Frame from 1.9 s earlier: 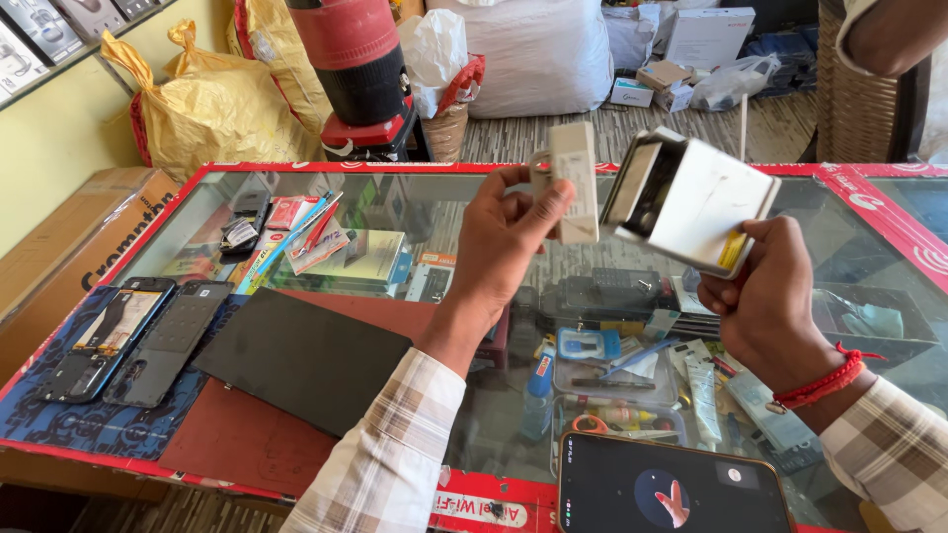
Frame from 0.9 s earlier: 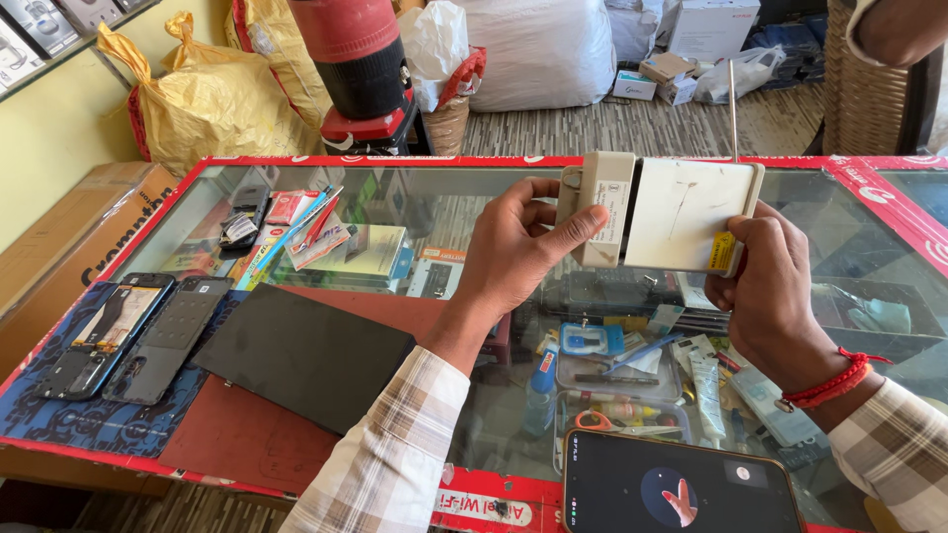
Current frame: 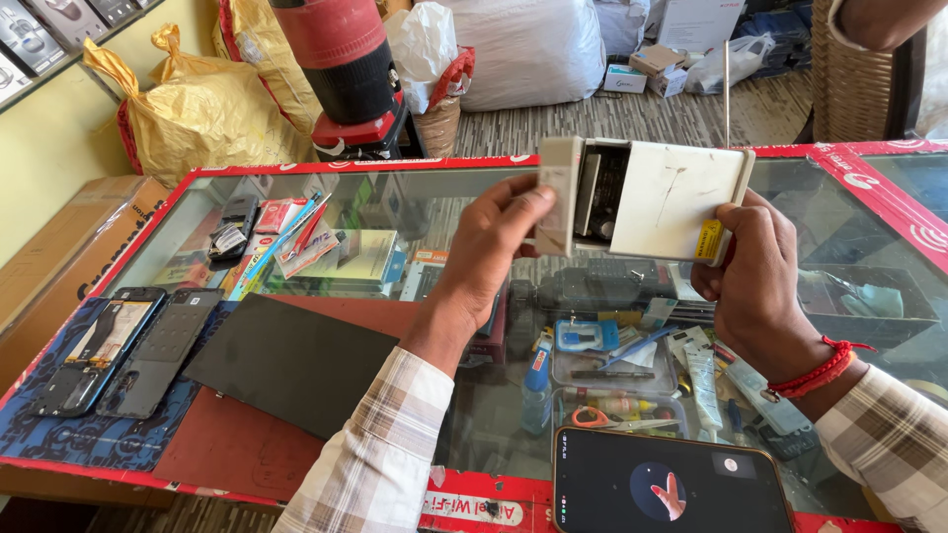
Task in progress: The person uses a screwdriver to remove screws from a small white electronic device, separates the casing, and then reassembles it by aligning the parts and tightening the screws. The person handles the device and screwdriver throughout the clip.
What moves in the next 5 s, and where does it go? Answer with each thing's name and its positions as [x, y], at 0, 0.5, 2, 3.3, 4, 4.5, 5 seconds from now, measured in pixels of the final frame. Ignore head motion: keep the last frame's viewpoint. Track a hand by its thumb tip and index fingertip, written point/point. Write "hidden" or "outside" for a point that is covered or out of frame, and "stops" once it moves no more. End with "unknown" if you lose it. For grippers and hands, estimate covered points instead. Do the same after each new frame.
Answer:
white electronic device body: [664, 201] [668, 202] [667, 206] [646, 221] stops
beige plastic end cap: [558, 195] [568, 193] [579, 204] [565, 210] [576, 223] [557, 219] [567, 223]
red-handled screwdriver: [727, 116] [725, 111] [708, 116] [674, 161] [690, 166] [692, 158] [691, 154]
left hand: [542, 195]/[553, 183] [555, 194]/[554, 173] [578, 210]/[572, 187] [548, 199]/[581, 228] [573, 205]/[586, 222] [547, 195]/[574, 204] [560, 203]/[578, 211]
right hand: [731, 211]/[696, 209] [730, 211]/[691, 209] [674, 214]/[673, 218] [715, 198]/[670, 227] [715, 196]/[674, 204] stops

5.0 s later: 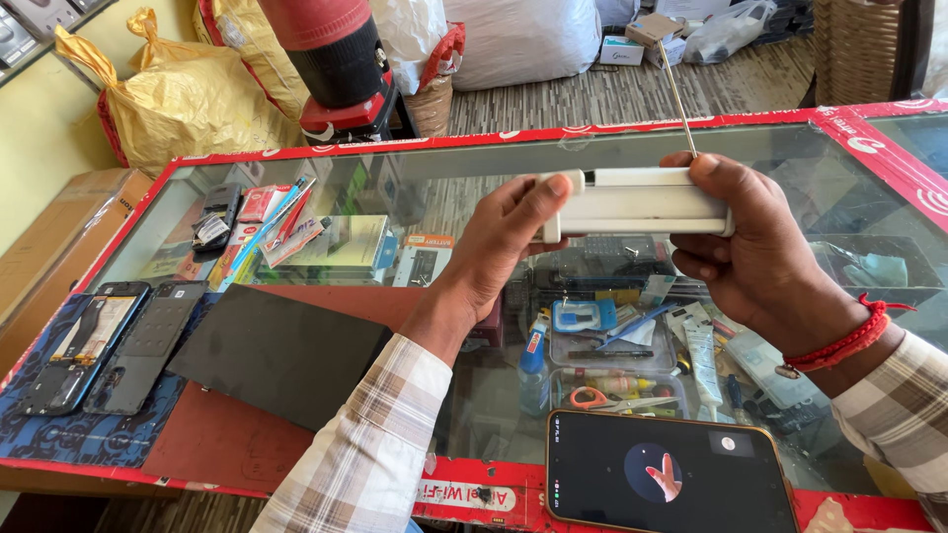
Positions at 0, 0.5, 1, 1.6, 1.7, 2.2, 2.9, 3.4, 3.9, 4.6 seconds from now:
white electronic device body: [646, 201] [640, 201] [632, 209] [652, 206] [651, 204] [660, 189] [644, 187] [638, 260] [624, 270] [628, 262]
beige plastic end cap: [558, 203] [552, 203] [545, 205] [567, 204] [567, 203] [566, 189] [565, 170] [591, 188] [578, 193] [590, 178]
red-handled screwdriver: [686, 126] [684, 127] [677, 136] [695, 116] [698, 112] [697, 86] [682, 156] [683, 216] [684, 263] [726, 221]
left hand: [549, 183]/[571, 191] [547, 180]/[567, 186] [544, 178]/[569, 188] [579, 210]/[585, 191] [582, 223]/[582, 172] [592, 249]/[564, 121] [590, 236]/[544, 109] [619, 258]/[577, 137] [596, 228]/[576, 169] [620, 230]/[576, 145]
right hand: [709, 166]/[669, 175] [705, 166]/[663, 169] [686, 178]/[651, 175] [701, 177]/[662, 156] [698, 194]/[663, 144] [808, 152]/[689, 121] [744, 135]/[647, 187] [659, 195]/[628, 230] [646, 217]/[630, 253] [640, 249]/[613, 222]

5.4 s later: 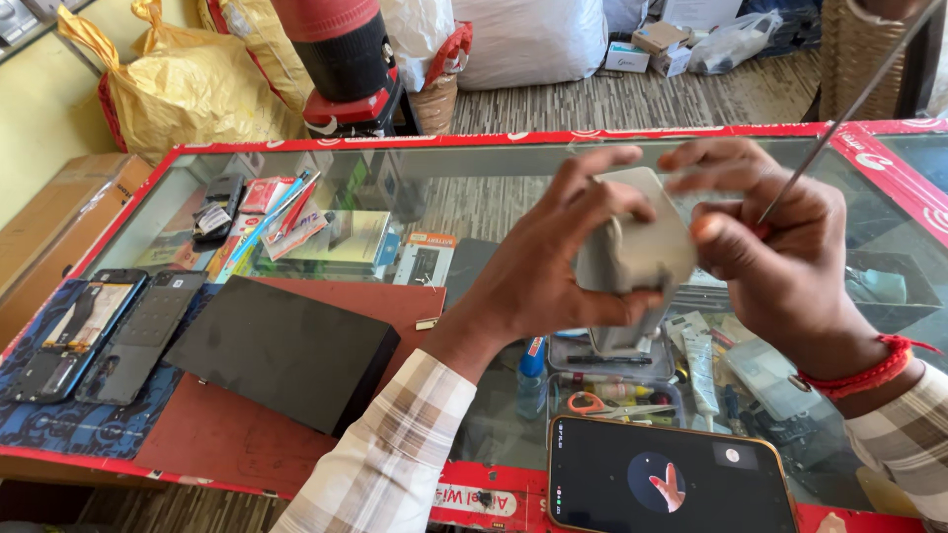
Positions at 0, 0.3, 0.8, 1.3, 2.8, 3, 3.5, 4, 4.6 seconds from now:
white electronic device body: [622, 296] [626, 284] [629, 281] [629, 278] [625, 276] [629, 266] [627, 221] [658, 234] [644, 249]
beige plastic end cap: [644, 230] [662, 227] [667, 232] [667, 223] [656, 225] [646, 207] [641, 149] [658, 138] [650, 158]
red-handled screwdriver: [807, 163] [795, 197] [796, 217] [797, 230] [764, 249] [756, 245] [741, 238] [729, 233] [681, 151]
left hand: [656, 307]/[635, 214] [667, 318]/[631, 189] [670, 310]/[637, 206] [675, 303]/[657, 215] [663, 320]/[627, 180] [657, 318]/[611, 144] [666, 292]/[567, 120] [656, 339]/[586, 139] [668, 325]/[619, 141]
right hand: [703, 215]/[691, 202] [700, 242]/[676, 217] [694, 236]/[678, 221] [704, 233]/[690, 216] [682, 243]/[663, 186] [675, 239]/[669, 180] [676, 205]/[678, 145] [708, 183]/[666, 164] [650, 236]/[653, 144]

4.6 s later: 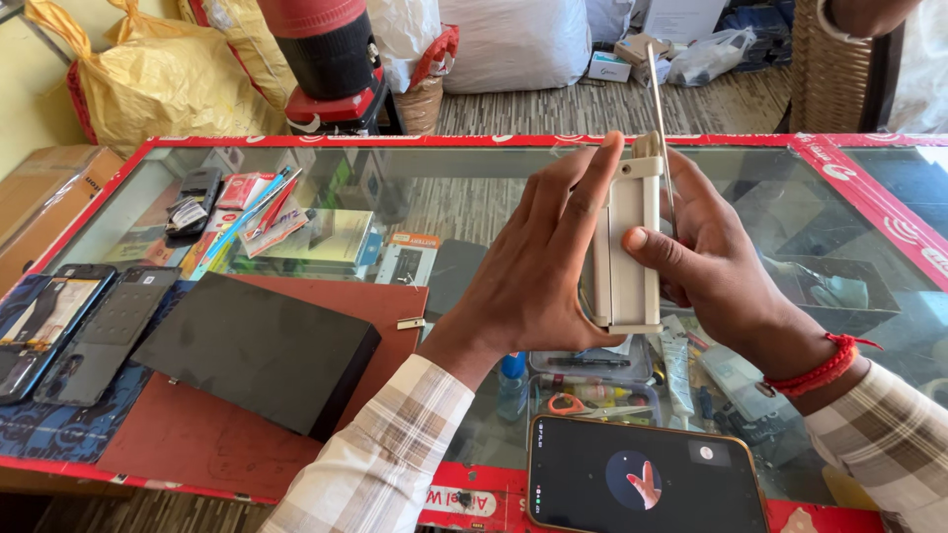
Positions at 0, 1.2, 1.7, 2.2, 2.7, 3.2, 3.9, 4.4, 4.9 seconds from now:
white electronic device body: [627, 252] [642, 286] [639, 286] [632, 280] [559, 176] [586, 196] [604, 226] [605, 228] [604, 236]
beige plastic end cap: [634, 161] [643, 201] [640, 198] [632, 193] [504, 118] [543, 127] [594, 146] [598, 150] [606, 157]
red-handled screwdriver: [664, 155] [703, 167] [688, 167] [675, 169] [651, 181] [647, 197] [639, 226] [692, 216] [651, 235]
left hand: [650, 327]/[604, 143] [642, 337]/[630, 189] [640, 334]/[627, 186] [635, 337]/[611, 185] [596, 230]/[487, 120] [613, 251]/[525, 125] [617, 273]/[576, 140] [620, 274]/[577, 138] [616, 276]/[590, 145]
right hand: [633, 238]/[636, 149] [690, 254]/[651, 146] [685, 244]/[644, 144] [686, 245]/[635, 158] [641, 249]/[642, 238] [667, 198]/[664, 193] [629, 230]/[642, 225] [632, 229]/[637, 212] [630, 239]/[642, 227]

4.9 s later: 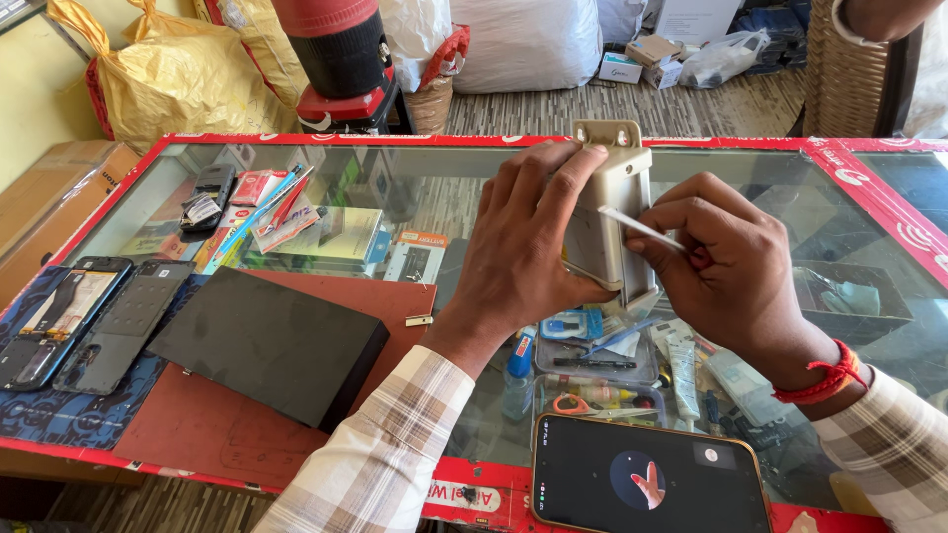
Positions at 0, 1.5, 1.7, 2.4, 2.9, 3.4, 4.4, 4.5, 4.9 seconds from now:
white electronic device body: [610, 237] [612, 243] [613, 246] [611, 237] [604, 240] [604, 250] [607, 235] [602, 219] [441, 132]
beige plastic end cap: [613, 158] [621, 165] [624, 168] [616, 157] [609, 170] [609, 181] [608, 158] [581, 139] hidden
red-handled screwdriver: [658, 237] [642, 263] [637, 261] [629, 289] [593, 312] [575, 310] [614, 298] [624, 289] [656, 263]
left hand: [622, 277]/[598, 146] [613, 286]/[610, 155] [623, 281]/[616, 159] [625, 272]/[598, 147] [619, 285]/[591, 167] [613, 293]/[591, 173] [620, 285]/[583, 152] [620, 271]/[558, 141] [414, 127]/[391, 134]
right hand: [636, 241]/[649, 229] [638, 252]/[644, 234] [641, 258]/[650, 241] [634, 254]/[636, 237] [620, 273]/[633, 259] [614, 277]/[629, 264] [644, 256]/[653, 215] [674, 214]/[690, 178] [622, 275]/[618, 254]

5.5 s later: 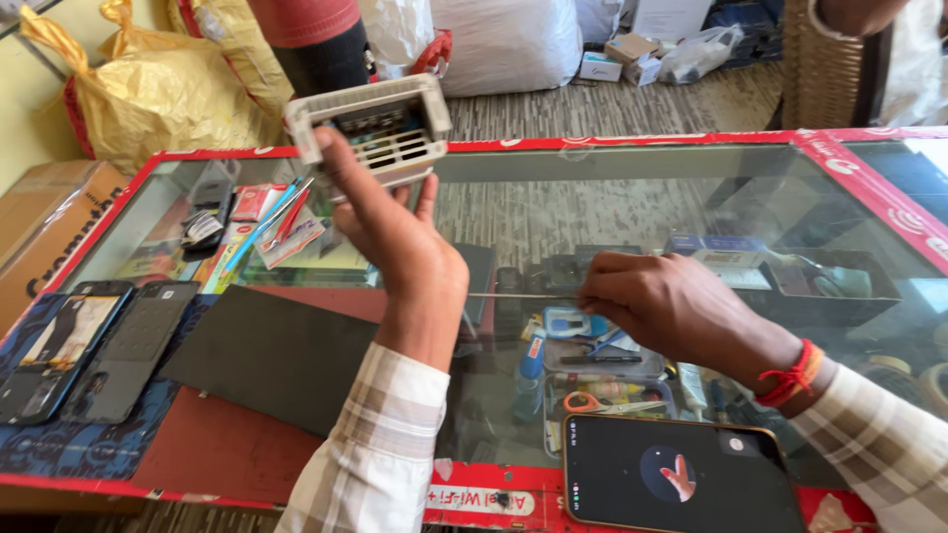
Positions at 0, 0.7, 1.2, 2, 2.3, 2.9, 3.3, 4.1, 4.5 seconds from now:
white electronic device body: [370, 130] [637, 241] [634, 258] [638, 259] [638, 262] [639, 261] [641, 261] [599, 207] [629, 244]
beige plastic end cap: hidden [629, 164] [636, 183] [644, 181] [647, 183] [646, 182] [646, 183] [559, 148] [599, 180]
red-handled screwdriver: [533, 296] [761, 228] [732, 194] [754, 209] [767, 212] [758, 231] [767, 188] [798, 53] [924, 76]
small metal screw: hidden [650, 252] [645, 261] [649, 261] [649, 264] [648, 262] [653, 262] [601, 203] [634, 232]
small metal screw: hidden hidden [651, 199] [662, 205] [664, 208] [662, 206] [663, 201] [562, 145] [602, 174]
left hand: [328, 146]/[363, 132] [644, 284]/[607, 153] [641, 302]/[625, 173] [622, 302]/[641, 178] [631, 304]/[645, 183] [625, 305]/[642, 181] [640, 308]/[638, 176] [624, 254]/[545, 142] [648, 292]/[595, 167]
right hand: [592, 310]/[591, 303] [691, 198]/[706, 191] [660, 202]/[672, 194] [668, 209]/[682, 201] [666, 210]/[685, 196] [666, 209]/[683, 201] [668, 206]/[699, 189] [797, 115]/[811, 101] [942, 109]/[910, 104]

